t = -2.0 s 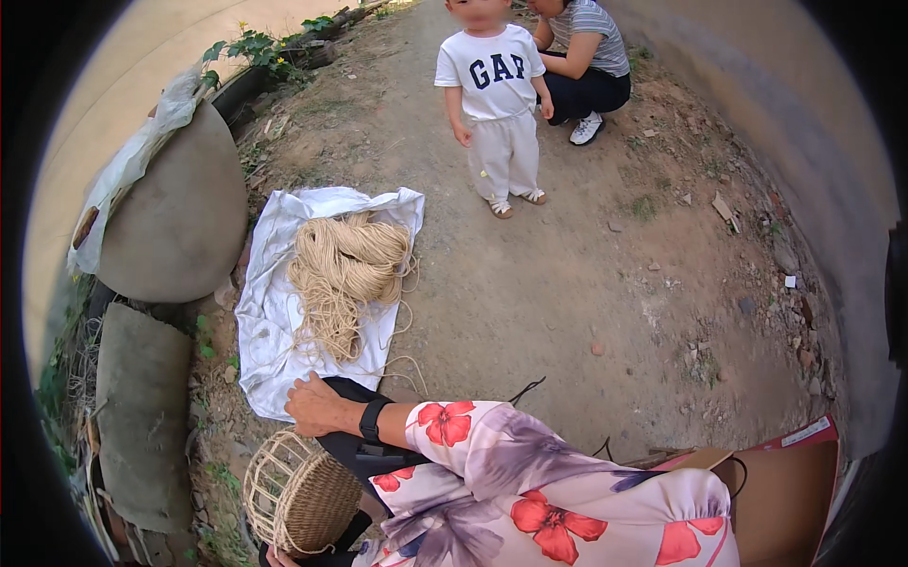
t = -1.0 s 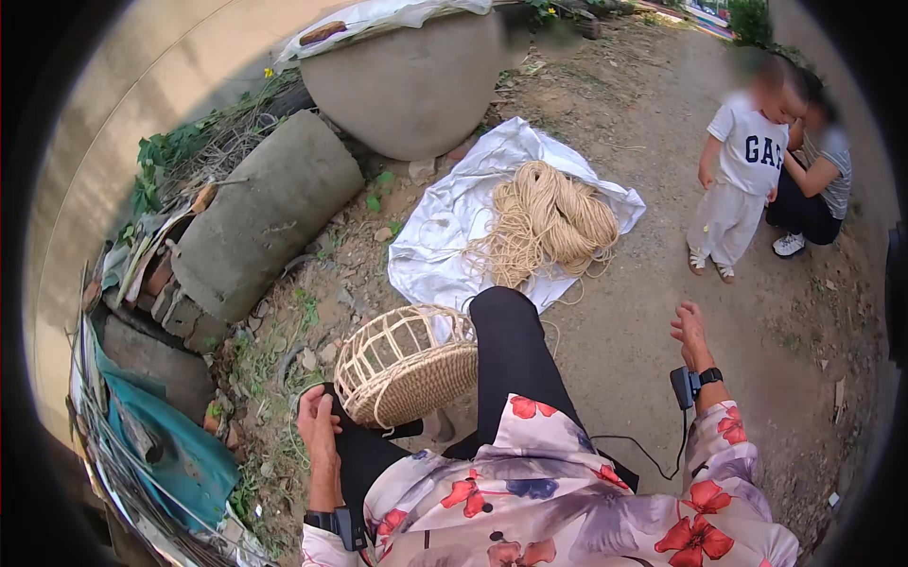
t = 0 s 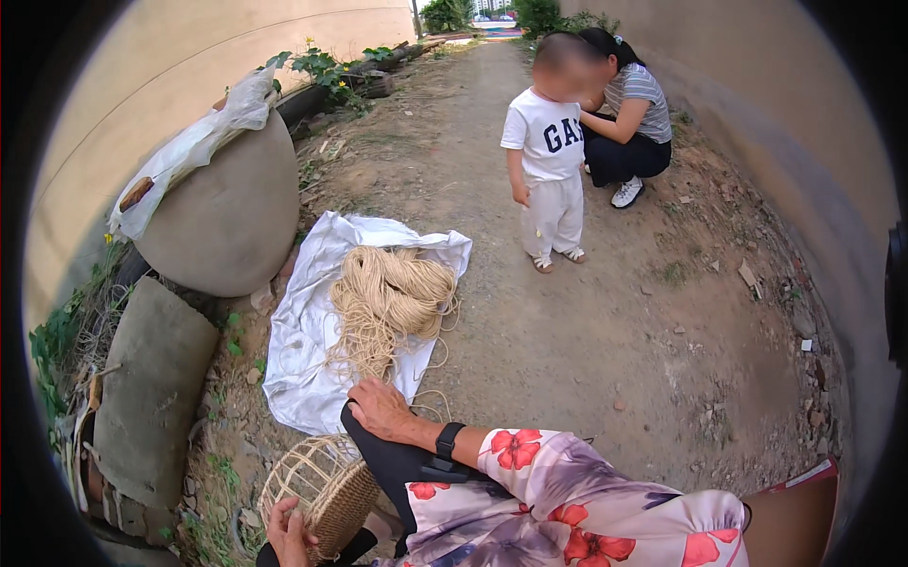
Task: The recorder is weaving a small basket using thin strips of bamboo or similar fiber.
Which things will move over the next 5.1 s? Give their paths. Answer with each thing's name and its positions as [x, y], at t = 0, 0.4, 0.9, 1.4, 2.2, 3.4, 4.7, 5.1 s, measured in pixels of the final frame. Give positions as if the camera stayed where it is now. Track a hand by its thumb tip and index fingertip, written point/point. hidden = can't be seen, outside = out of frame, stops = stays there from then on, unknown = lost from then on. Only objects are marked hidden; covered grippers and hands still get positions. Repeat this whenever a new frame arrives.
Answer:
left hand: [297, 512]/[293, 502] [315, 516]/[310, 502] [314, 529]/[309, 517] [312, 536]/[305, 525] [321, 528]/[310, 522] [322, 524]/[304, 522] [323, 515]/[313, 511] [314, 545]/[282, 516]
right hand: [352, 408]/[355, 398] [358, 413]/[358, 397] [346, 424]/[349, 409] stops

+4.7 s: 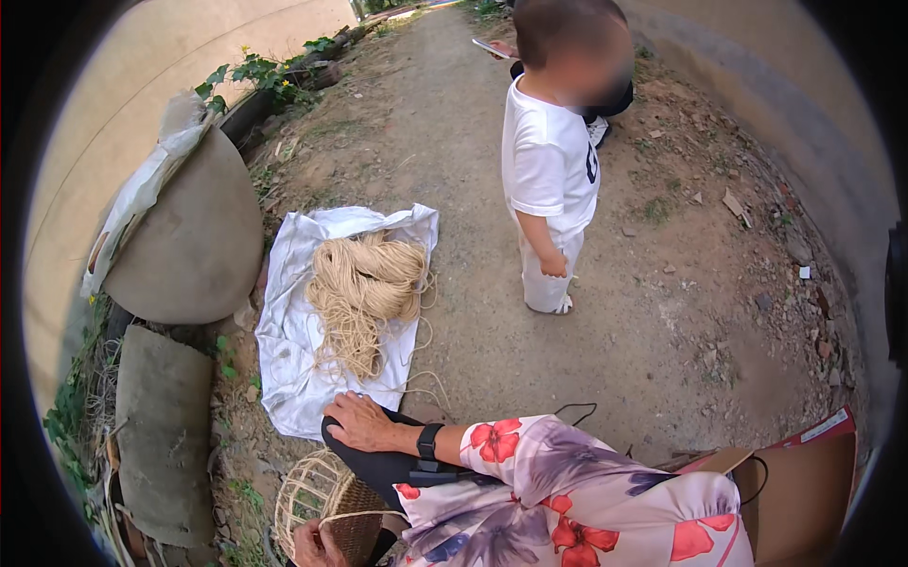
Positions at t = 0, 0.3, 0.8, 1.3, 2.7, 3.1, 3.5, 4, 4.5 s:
left hand: [327, 525]/[318, 523] [316, 560]/[283, 536] outside/[295, 565] outside outside outside outside outside outside

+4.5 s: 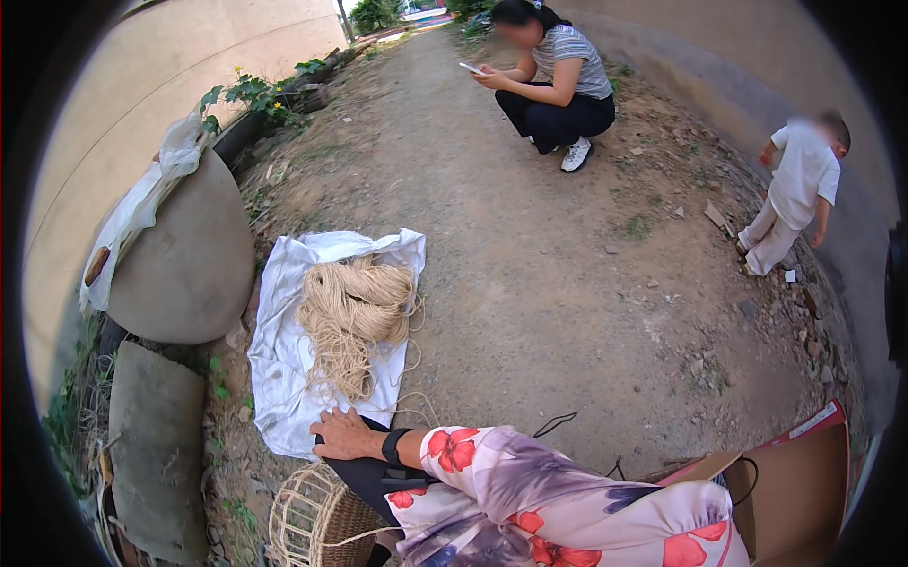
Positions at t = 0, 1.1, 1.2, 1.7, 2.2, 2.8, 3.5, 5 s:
single strand of tan fiber cord: [421, 395] [421, 395] [421, 395] [418, 401] [413, 417] [402, 404] [409, 393] [437, 420]
white woven sack: [305, 349] [305, 349] [305, 349] [305, 349] [305, 349] [308, 343] [316, 360] [322, 380]
right hand: [320, 453]/[317, 434] [437, 419]/[444, 424] [445, 419]/[452, 424] [426, 419]/[431, 424] [388, 437]/[392, 434] [401, 422]/[403, 425] [419, 409]/[418, 415] [446, 436]/[452, 436]

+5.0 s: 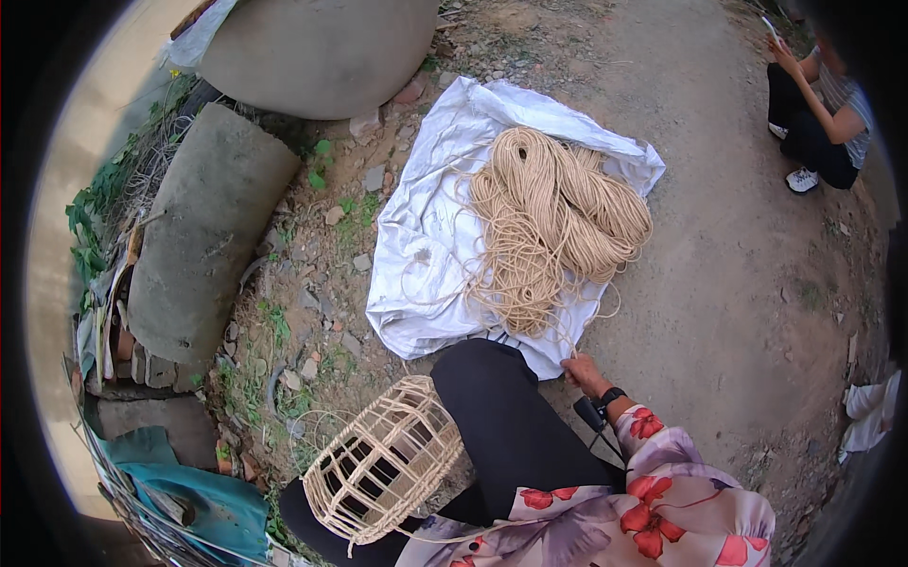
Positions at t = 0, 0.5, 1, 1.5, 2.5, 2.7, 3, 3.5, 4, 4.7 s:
single strand of tan fiber cord: [567, 343] [572, 337] [577, 330] [569, 316] [471, 248] [464, 174] [519, 140] [536, 105] [562, 83] [431, 116]
left hand: [386, 532]/[389, 522] outside outside outside [315, 541]/[309, 536] [253, 520]/[251, 515] [257, 518]/[258, 513] [295, 512]/[294, 503] [288, 501]/[293, 492] [276, 463]/[277, 450]
right hand: [562, 362]/[567, 367] [573, 345]/[567, 354] [583, 353]/[581, 348] [577, 320]/[574, 327] [493, 256]/[489, 268] [491, 177]/[487, 197] [543, 143]/[539, 157] [573, 138]/[562, 150] [582, 118]/[570, 126] [457, 84]/[454, 112]

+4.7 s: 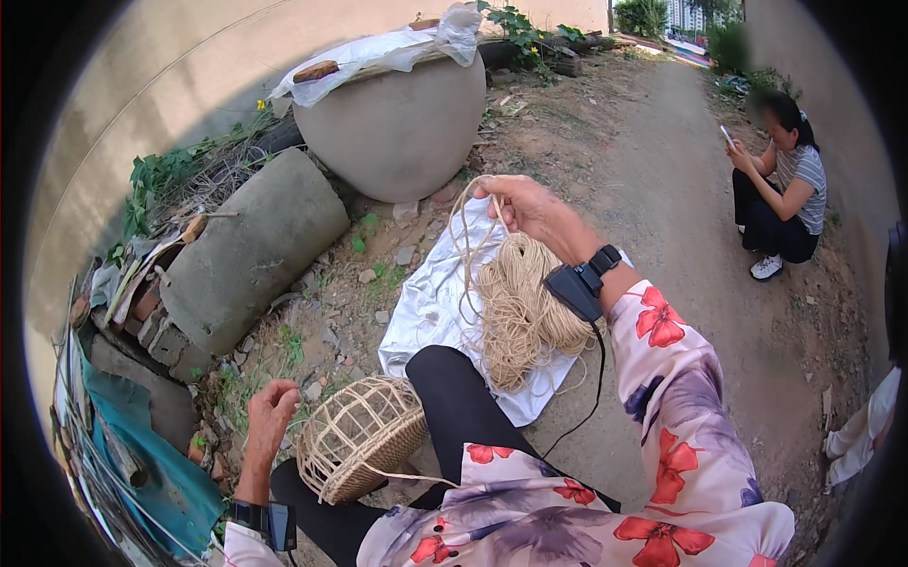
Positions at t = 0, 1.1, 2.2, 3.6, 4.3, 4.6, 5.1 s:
single strand of tan fiber cord: [467, 198] [442, 307] [371, 344] [277, 414] [319, 362] [209, 450] [257, 486]
left hand: [298, 394]/[299, 390] [72, 377]/[81, 372] [344, 352]/[356, 362] [213, 420]/[226, 430] [241, 429]/[256, 442] [152, 491]/[156, 483] [234, 491]/[241, 488]
right hand: [481, 186]/[477, 198] [456, 270]/[458, 273] [391, 353]/[370, 317] [467, 276]/[457, 257] [476, 237]/[479, 251] [410, 297]/[410, 291] [321, 417]/[335, 419]

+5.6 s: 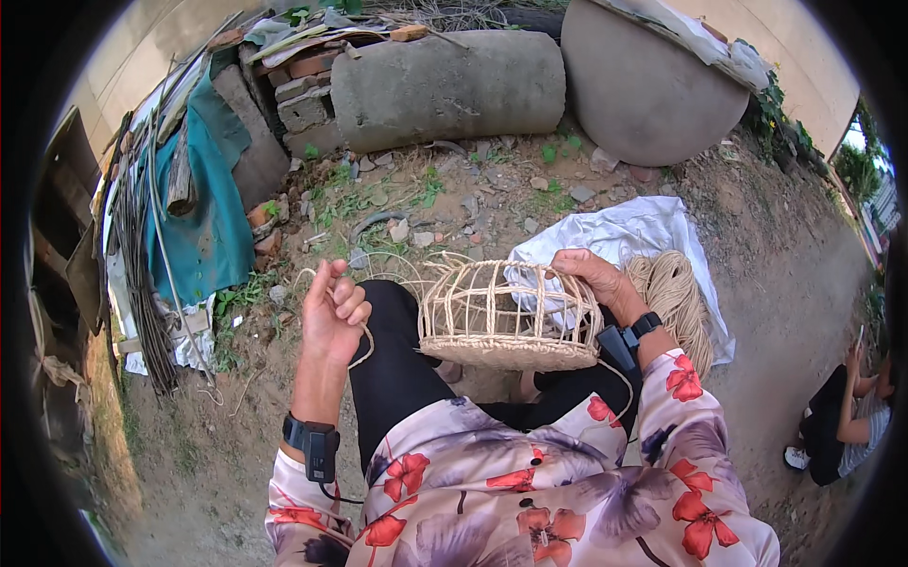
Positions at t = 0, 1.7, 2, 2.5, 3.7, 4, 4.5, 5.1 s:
single strand of tan fiber cord: [349, 305] [404, 368] [414, 334] [368, 336] [426, 301] [383, 326] [388, 320] [425, 294]
left hand: [321, 262]/[341, 262] [478, 371]/[481, 342] [408, 345]/[408, 337] [425, 314]/[427, 314] [422, 307]/[426, 299] [444, 309]/[448, 302] [453, 317]/[453, 285] [445, 288]/[451, 282]
right hand: [555, 259]/[550, 273] [503, 376]/[507, 372] [525, 388]/[520, 380] [522, 392]/[515, 382] [519, 380]/[514, 375] [492, 316]/[492, 311] [471, 310]/[479, 303] [501, 281]/[506, 284]

